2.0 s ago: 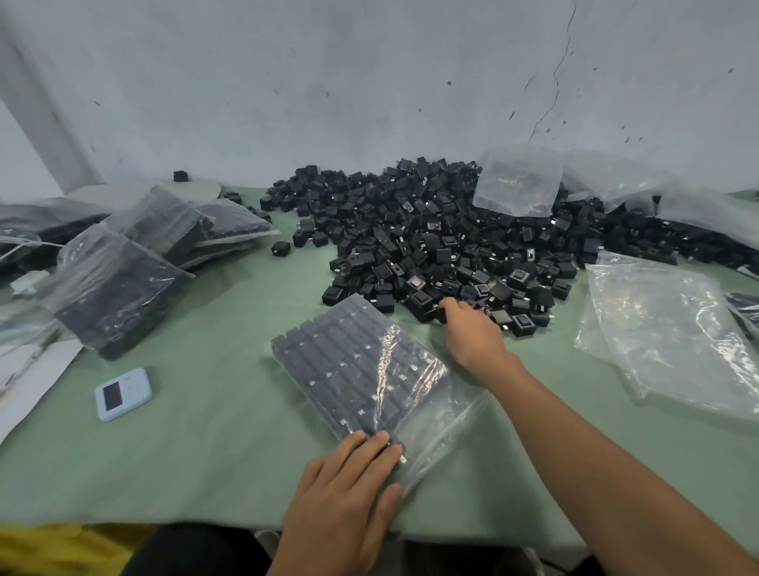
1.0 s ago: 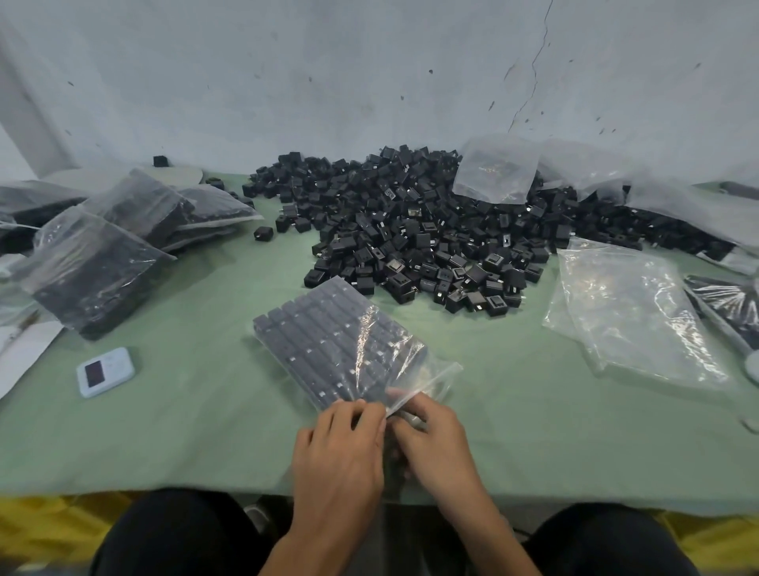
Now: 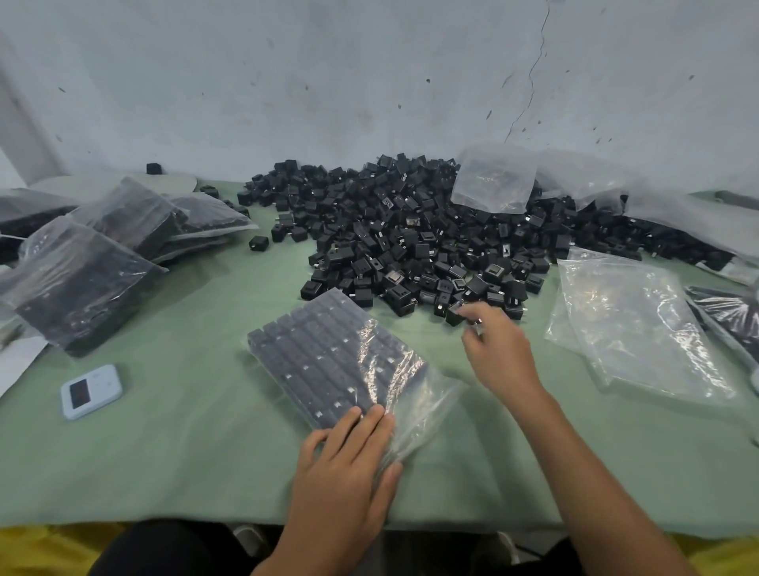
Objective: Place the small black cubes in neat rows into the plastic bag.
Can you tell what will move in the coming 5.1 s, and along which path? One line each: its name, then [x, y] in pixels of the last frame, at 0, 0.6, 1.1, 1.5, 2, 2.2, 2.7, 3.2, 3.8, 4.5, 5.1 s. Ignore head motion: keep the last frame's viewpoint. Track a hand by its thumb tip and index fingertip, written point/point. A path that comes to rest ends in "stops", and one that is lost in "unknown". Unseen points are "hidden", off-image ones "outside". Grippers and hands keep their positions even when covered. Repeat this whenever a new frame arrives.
small black cube: [474, 317] [475, 317] [475, 461] [421, 421] hidden hidden hidden hidden hidden hidden hidden
small black cube: hidden hidden [474, 319] [474, 319] [474, 319] [474, 319] [469, 316] [488, 330] [451, 439] [437, 414] hidden
left hand: [394, 468]/[388, 423] [393, 466]/[387, 423] [395, 457]/[390, 427] [390, 432]/[392, 415] [394, 445]/[397, 414] [392, 455]/[396, 414] [400, 452]/[400, 413] [400, 450]/[400, 414] [397, 433]/[396, 428] [397, 427]/[396, 425] [386, 439]/[386, 417]
right hand: [472, 328]/[458, 314] [465, 330]/[470, 309] [468, 496]/[464, 448] [409, 425]/[411, 417] [411, 420]/[395, 400] [416, 427]/[408, 431] [466, 322]/[473, 313] [489, 325]/[478, 320] [450, 444]/[440, 415] [419, 417]/[427, 402] [415, 405]/[404, 384]

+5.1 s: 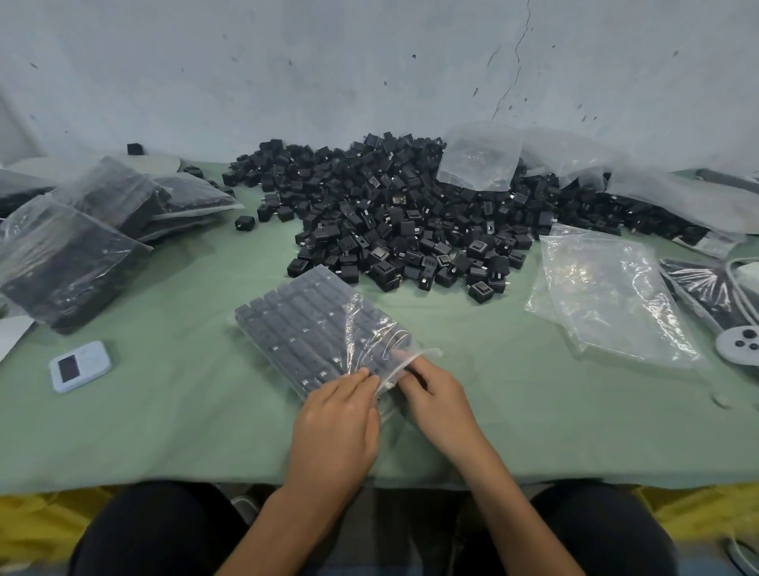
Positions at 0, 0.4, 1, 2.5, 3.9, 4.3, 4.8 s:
small black cube: [480, 291] [480, 291] [478, 292] [456, 409] [420, 374] hidden hidden
left hand: [369, 403]/[370, 383] [388, 401]/[389, 368] [396, 399]/[393, 368] [397, 387]/[397, 367] [400, 371]/[406, 361] [405, 377]/[413, 360] [408, 372]/[416, 355]
right hand: [398, 372]/[387, 353] [407, 377]/[397, 356] [480, 302]/[478, 284] [451, 413]/[440, 386] [423, 386]/[414, 363] [435, 387]/[429, 372] [403, 274]/[401, 270]

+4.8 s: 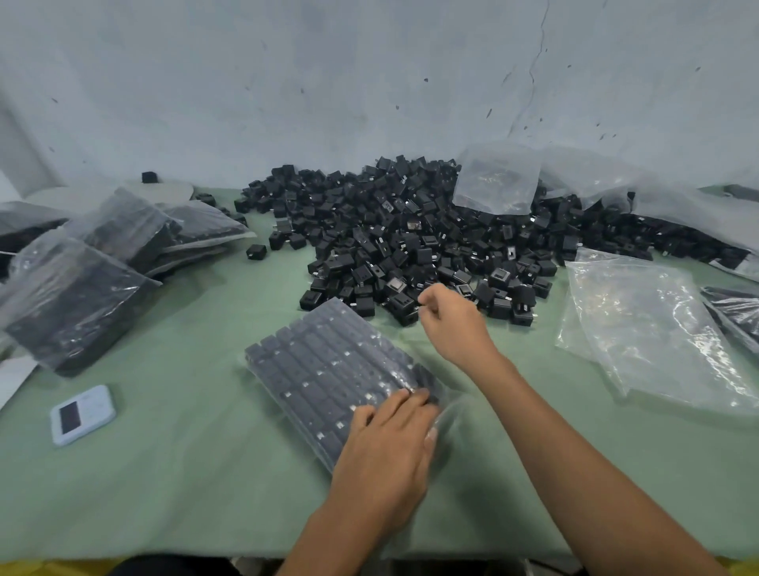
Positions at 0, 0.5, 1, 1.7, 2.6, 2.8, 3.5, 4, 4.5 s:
small black cube: hidden [439, 302] [524, 467] [458, 414] [456, 403] [463, 403] [449, 401] [445, 402] hidden
left hand: [433, 424]/[440, 401] [430, 424]/[436, 406] [436, 420]/[436, 412] [437, 398]/[428, 402] [442, 394]/[438, 382] [448, 396]/[450, 385] [427, 418]/[427, 386] [426, 422]/[435, 394] [429, 423]/[441, 392]
right hand: [422, 308]/[420, 304] [427, 310]/[420, 295] [510, 451]/[505, 421] [447, 422]/[458, 404] [451, 416]/[457, 389] [446, 414]/[450, 375] [453, 412]/[450, 397] [451, 399]/[455, 396] [449, 400]/[458, 399]

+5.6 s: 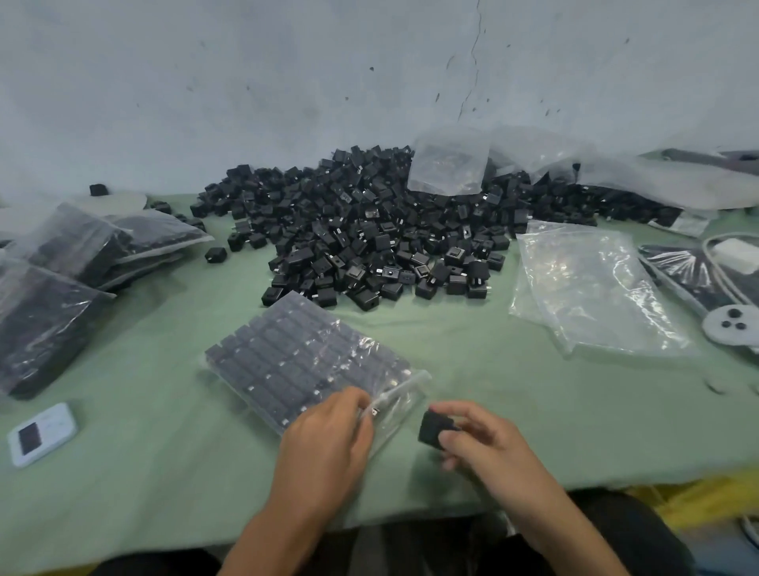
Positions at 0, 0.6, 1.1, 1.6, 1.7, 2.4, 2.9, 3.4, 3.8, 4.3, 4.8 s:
clear zip bag filled with rows of black cubes: [311, 371] [311, 377] [307, 374] [302, 373] [303, 372] [305, 375] [308, 375] [315, 385] [316, 386] [318, 390] [314, 414]
small black cube: [436, 429] [379, 428] hidden hidden hidden hidden hidden hidden hidden hidden hidden
left hand: [371, 423]/[367, 415] [368, 400]/[363, 412] [370, 388]/[362, 399] [358, 391]/[356, 397] [360, 394]/[357, 399] [347, 418]/[346, 422] [334, 427]/[339, 428] [331, 485]/[303, 423] [336, 465]/[304, 423] [319, 497]/[322, 480] [253, 532]/[242, 536]
right hand: [439, 440]/[426, 418] [366, 430]/[359, 404] [328, 419]/[313, 392] [321, 414]/[314, 405] [326, 423]/[311, 401] [312, 431]/[292, 383] [309, 416]/[303, 361] [299, 425]/[299, 375] [350, 502]/[352, 461] [341, 503]/[352, 456] outside

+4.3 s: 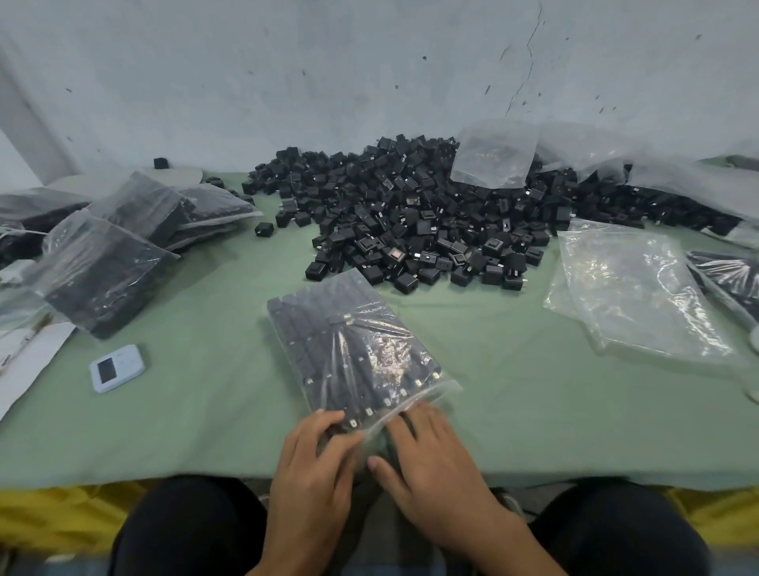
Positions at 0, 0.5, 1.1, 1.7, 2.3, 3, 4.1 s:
clear zip bag filled with rows of black cubes: [357, 354] [352, 375] [351, 375] [345, 378] [341, 380] [329, 387] [334, 391]
left hand: [352, 446]/[355, 434] [295, 467]/[284, 470] [295, 476]/[300, 494] [293, 486]/[297, 501] [295, 477]/[301, 494] [345, 484]/[358, 498] [371, 475]/[375, 491]
right hand: [372, 455]/[382, 418] [371, 537]/[367, 536] [295, 480]/[293, 493] [296, 487]/[291, 497] [330, 467]/[326, 479] [411, 459]/[407, 482] [405, 474]/[404, 498]

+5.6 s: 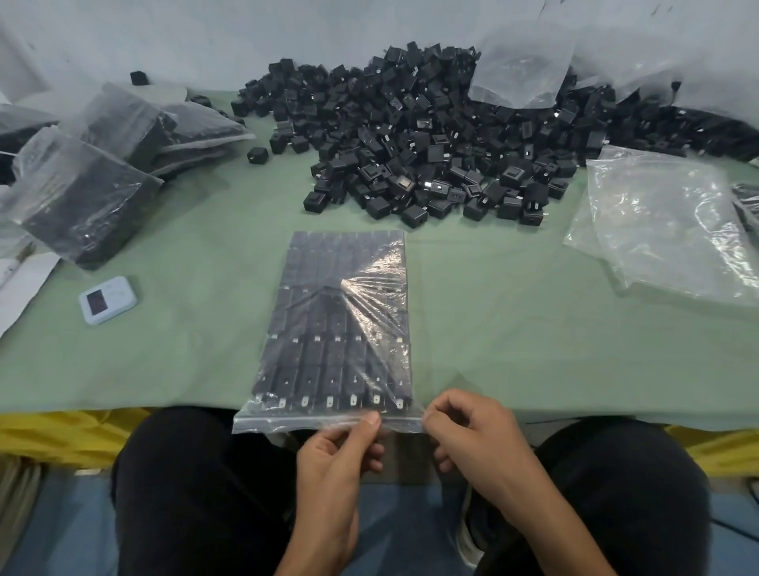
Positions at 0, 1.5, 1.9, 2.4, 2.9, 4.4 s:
clear zip bag filled with rows of black cubes: [339, 330] [367, 330] [354, 337] [357, 339] [356, 346] [319, 383]
left hand: [378, 418]/[385, 424] [324, 435]/[325, 465] [289, 439]/[286, 471] [313, 462]/[314, 478] [306, 467]/[307, 488] [276, 463]/[276, 505]
right hand: [432, 419]/[425, 426] [322, 444]/[325, 448] [382, 432]/[381, 441] [336, 443]/[338, 443] [441, 404]/[443, 407] [343, 500]/[344, 455]

